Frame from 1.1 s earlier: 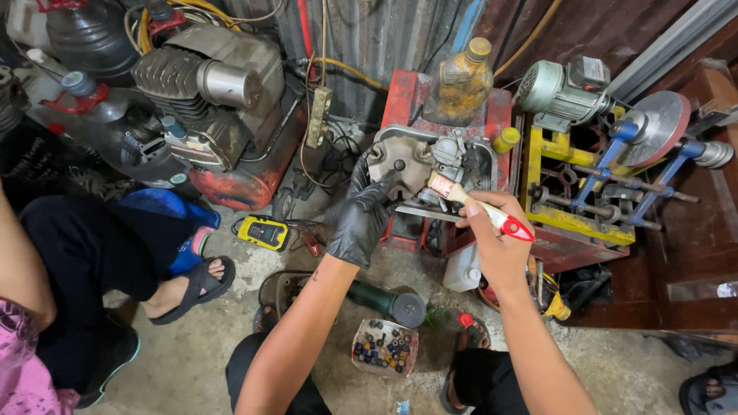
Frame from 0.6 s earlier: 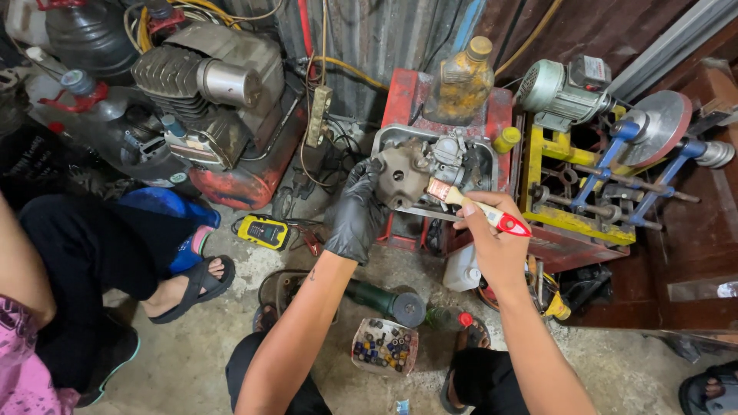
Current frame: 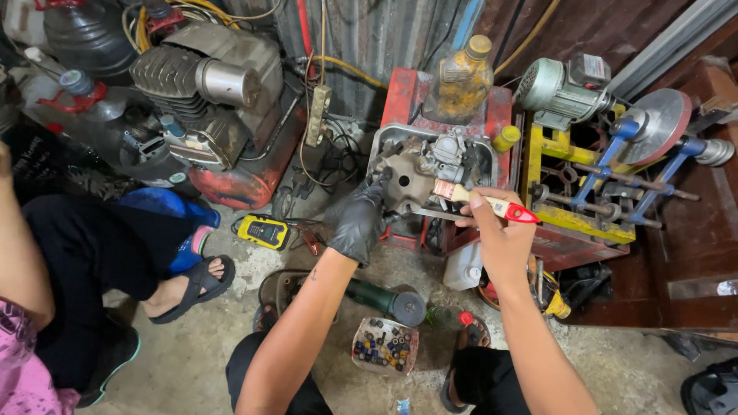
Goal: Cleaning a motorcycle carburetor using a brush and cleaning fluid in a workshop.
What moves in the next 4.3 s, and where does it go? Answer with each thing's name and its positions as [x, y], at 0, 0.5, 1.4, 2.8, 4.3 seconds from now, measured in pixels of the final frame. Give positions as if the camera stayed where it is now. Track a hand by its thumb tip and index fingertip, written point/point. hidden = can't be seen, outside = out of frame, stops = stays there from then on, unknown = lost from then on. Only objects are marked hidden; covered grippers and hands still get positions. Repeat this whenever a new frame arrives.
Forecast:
paintbrush with red-tipped wooden handle: [475, 198] [486, 197] [478, 222] [466, 229] [464, 219]
lobed metal plate with center hole: [404, 181] [409, 176] [394, 165] stops
right hand: [475, 197]/[476, 192] [486, 193]/[488, 189] [466, 220]/[469, 217] [456, 226]/[453, 225] [458, 216]/[462, 214]

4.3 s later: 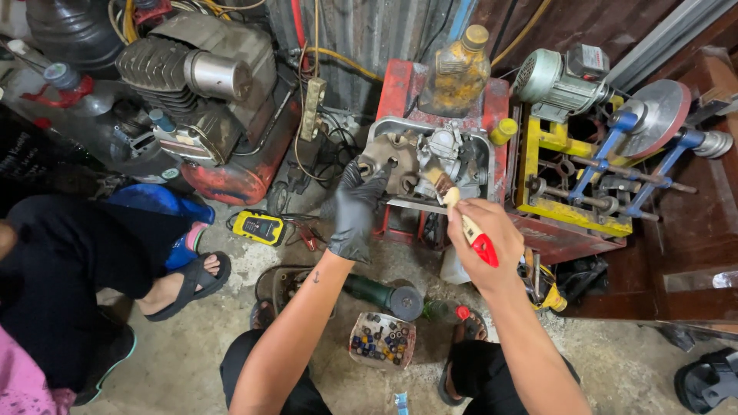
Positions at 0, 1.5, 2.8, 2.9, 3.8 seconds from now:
paintbrush with red-tipped wooden handle: [460, 213] [428, 235] [456, 218] [460, 210] [475, 193]
lobed metal plate with center hole: [391, 163] [383, 163] [390, 162] [387, 163] [399, 178]
right hand: [454, 211]/[458, 209] [443, 246]/[417, 248] [448, 213]/[454, 213] [452, 209]/[458, 210] [476, 190]/[476, 187]

